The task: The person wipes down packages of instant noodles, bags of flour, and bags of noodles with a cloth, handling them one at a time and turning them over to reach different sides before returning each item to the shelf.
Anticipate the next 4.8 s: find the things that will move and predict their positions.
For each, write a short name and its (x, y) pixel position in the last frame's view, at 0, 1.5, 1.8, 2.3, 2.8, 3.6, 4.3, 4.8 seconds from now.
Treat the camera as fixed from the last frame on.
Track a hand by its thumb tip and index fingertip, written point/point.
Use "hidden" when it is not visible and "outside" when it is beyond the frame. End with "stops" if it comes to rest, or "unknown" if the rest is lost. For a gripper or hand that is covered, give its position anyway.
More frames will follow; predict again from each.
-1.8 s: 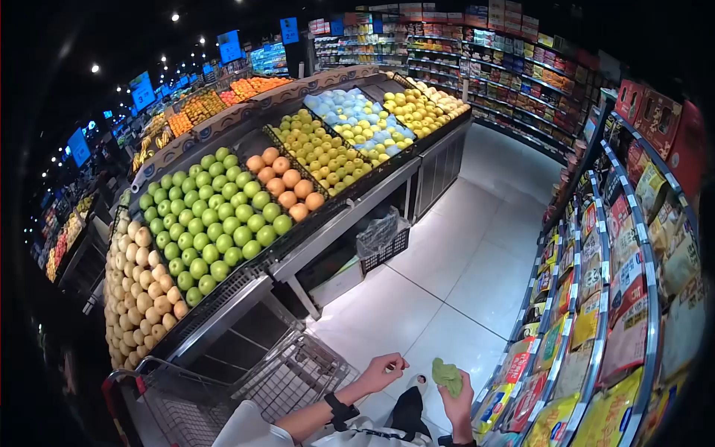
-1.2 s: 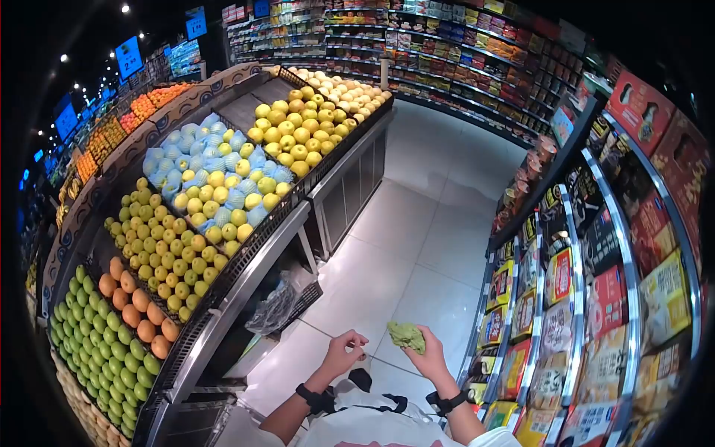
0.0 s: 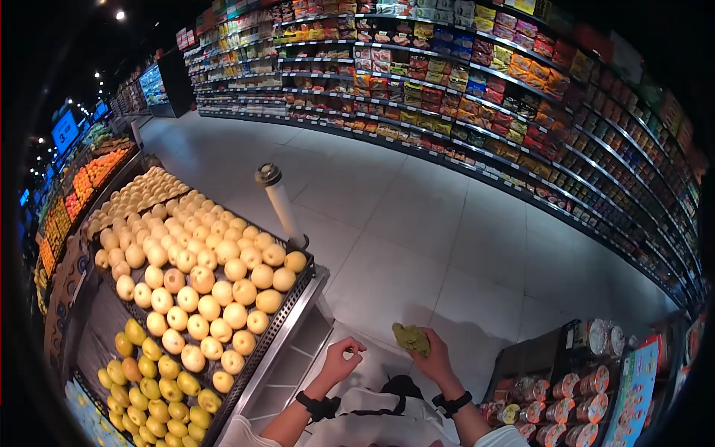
green cleaning cloth: (411, 339) (383, 81) (386, 74) (395, 56) (395, 57) (394, 54) (382, 63) (387, 58)
left hand: (359, 356)/(355, 354) (358, 84)/(358, 83) (357, 74)/(358, 75) (371, 55)/(369, 53) (374, 57)/(372, 55) (381, 54)/(380, 54) (377, 54)/(378, 57) (377, 48)/(380, 51)
right hand: (410, 350)/(418, 331) (390, 79)/(391, 80) (387, 73)/(391, 73) (395, 57)/(398, 55) (392, 55)/(393, 57) (392, 52)/(392, 54) (379, 65)/(380, 62) (384, 60)/(387, 55)

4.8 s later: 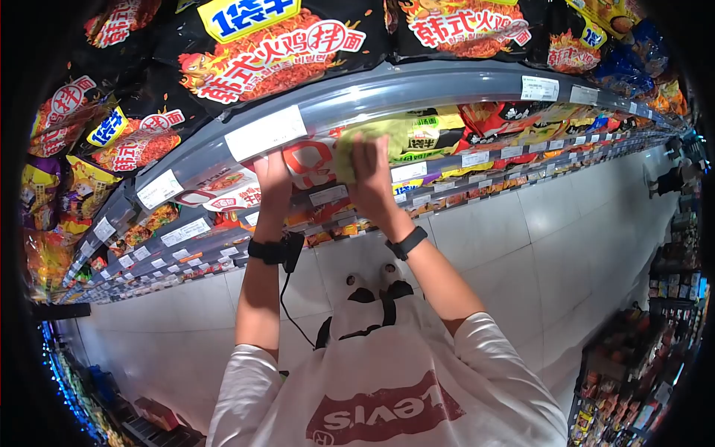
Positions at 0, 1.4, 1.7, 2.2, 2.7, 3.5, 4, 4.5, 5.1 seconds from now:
green cleaning cloth: (366, 149) (383, 132) (308, 215) (241, 219) (260, 239) (285, 212) (261, 222) (226, 196) (224, 225)
white and orange noodle multipack: (333, 154) (317, 148) (298, 159) stops
white and maroon noodle multipack: (218, 187) (218, 187) (218, 187) (209, 186) (213, 184) (232, 180) (218, 187) (220, 183) (247, 173)
left hand: (269, 138)/(301, 138) (291, 178)/(254, 161) (204, 214)/(184, 210) (188, 197)/(184, 184) (199, 226)/(189, 215) (234, 211)/(225, 206) (203, 225)/(182, 216) (178, 182)/(181, 164) (201, 182)/(190, 166)
right hand: (354, 164)/(354, 131) (374, 142)/(376, 119) (310, 207)/(307, 188) (232, 189)/(247, 162) (257, 213)/(263, 189) (286, 192)/(288, 180) (269, 209)/(273, 190) (233, 174)/(234, 156) (233, 222)/(232, 199)

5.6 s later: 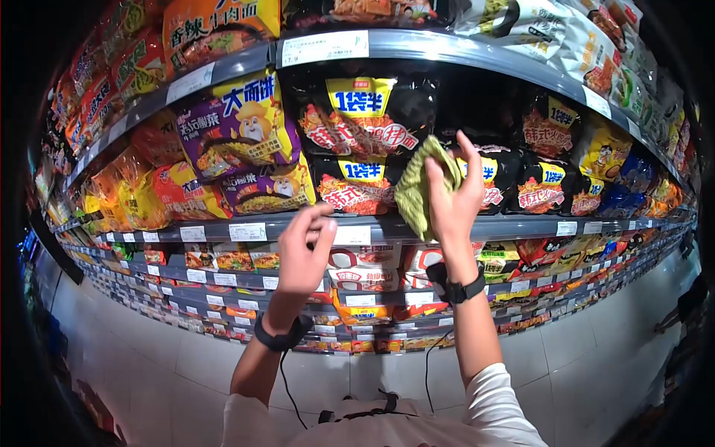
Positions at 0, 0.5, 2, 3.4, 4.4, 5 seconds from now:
green cleaning cloth: (422, 186) (410, 143) (408, 158) (389, 155) (573, 148) (574, 148)
black spicy noodle multipack: (550, 125) (550, 125) (550, 125) (550, 125) (550, 125) (563, 133)
left hand: (331, 223)/(328, 207) (334, 133)/(306, 109) (355, 146)/(308, 109) (355, 147)/(321, 112) (533, 123)/(511, 103) (553, 118)/(539, 104)
right hand: (430, 161)/(457, 137) (417, 110)/(431, 98) (414, 122)/(430, 101) (393, 114)/(424, 96) (581, 146)/(583, 144) (580, 141)/(579, 137)

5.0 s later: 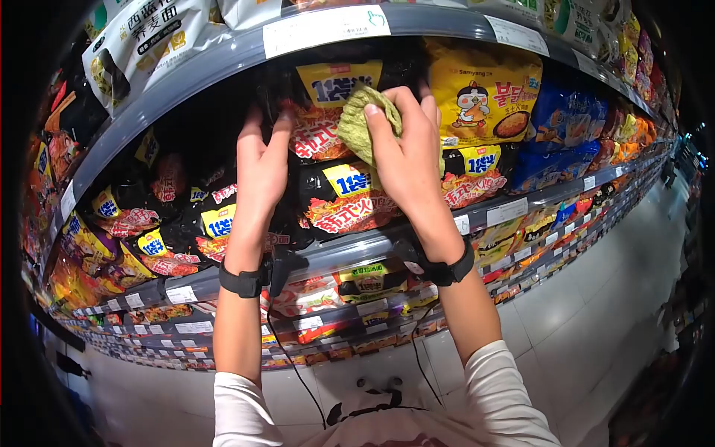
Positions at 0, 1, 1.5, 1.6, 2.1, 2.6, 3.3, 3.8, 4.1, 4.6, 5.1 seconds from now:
green cleaning cloth: (364, 125) (419, 235) (375, 426) (373, 425) (304, 424) (283, 409) (294, 381) (350, 369) (402, 356) (466, 128) (408, 75)
black spicy noodle multipack: (335, 110) (345, 158) (328, 360) (332, 374) hidden hidden hidden hidden (293, 366) (327, 150) (324, 109)
left hand: (288, 104)/(282, 88) (228, 255)/(252, 190) (259, 384)/(288, 356) (269, 396)/(296, 375) unknown
right hand: (369, 109)/(378, 99) (440, 210)/(453, 180) (366, 431)/(367, 413) (382, 436)/(380, 422) outside (298, 417)/(287, 410) (310, 386)/(294, 378) (359, 403)/(339, 400) (381, 425)/(372, 400) (418, 172)/(433, 105) (383, 100)/(400, 71)

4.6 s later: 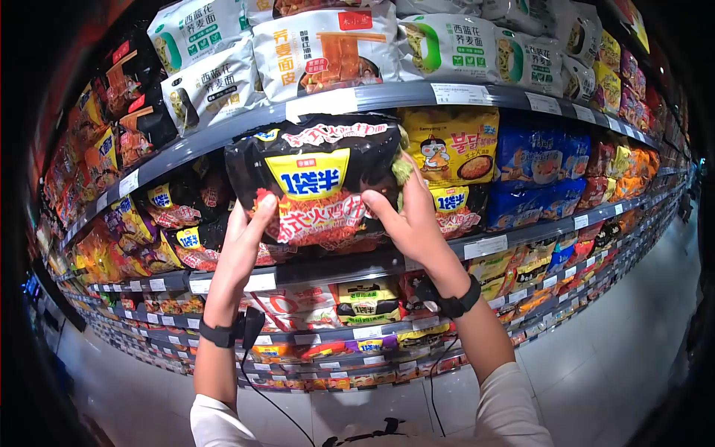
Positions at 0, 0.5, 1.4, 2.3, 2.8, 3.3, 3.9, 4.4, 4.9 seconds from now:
green cleaning cloth: (402, 168) (384, 133) (383, 147) (259, 252) (147, 291) (135, 254) (138, 247) (106, 253) (106, 249)
black spicy noodle multipack: (318, 181) (329, 157) (336, 157) (348, 157) (348, 157) (348, 157) hidden hidden hidden
left hand: (268, 197)/(275, 190) (299, 157)/(301, 156) (301, 157)/(298, 154) (238, 226)/(239, 203) (135, 286)/(139, 270) (125, 228)/(117, 221) (122, 232)/(116, 221) (104, 236)/(104, 229) (102, 234)/(99, 226)
right hand: (367, 195)/(383, 154) (366, 152)/(379, 130) (389, 156)/(393, 135) (260, 240)/(259, 227) (145, 288)/(145, 274) (134, 250)/(134, 236) (139, 244)/(133, 229) (105, 251)/(104, 238) (105, 249)/(103, 232)

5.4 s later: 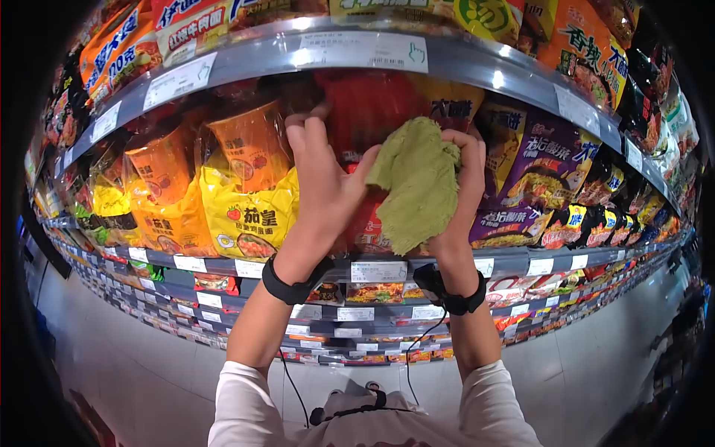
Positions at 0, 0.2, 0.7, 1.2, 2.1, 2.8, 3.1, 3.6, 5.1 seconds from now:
green cleaning cloth: (416, 183) (416, 186) (432, 166) (419, 184) (385, 121) (237, 169) (271, 255) (139, 215) (67, 101)
left hand: (373, 151)/(329, 100) (375, 147)/(326, 101) (378, 143)/(338, 100) (370, 144)/(327, 104) (347, 231)/(343, 178) (250, 241)/(233, 201) (207, 277)/(197, 247) (142, 261)/(129, 227) unknown
right hand: (405, 164)/(440, 136) (406, 173)/(439, 144) (422, 139)/(434, 118) (408, 180)/(441, 144) (401, 142)/(392, 112) (266, 193)/(246, 159) (283, 274)/(266, 261) (152, 230)/(135, 214) unknown

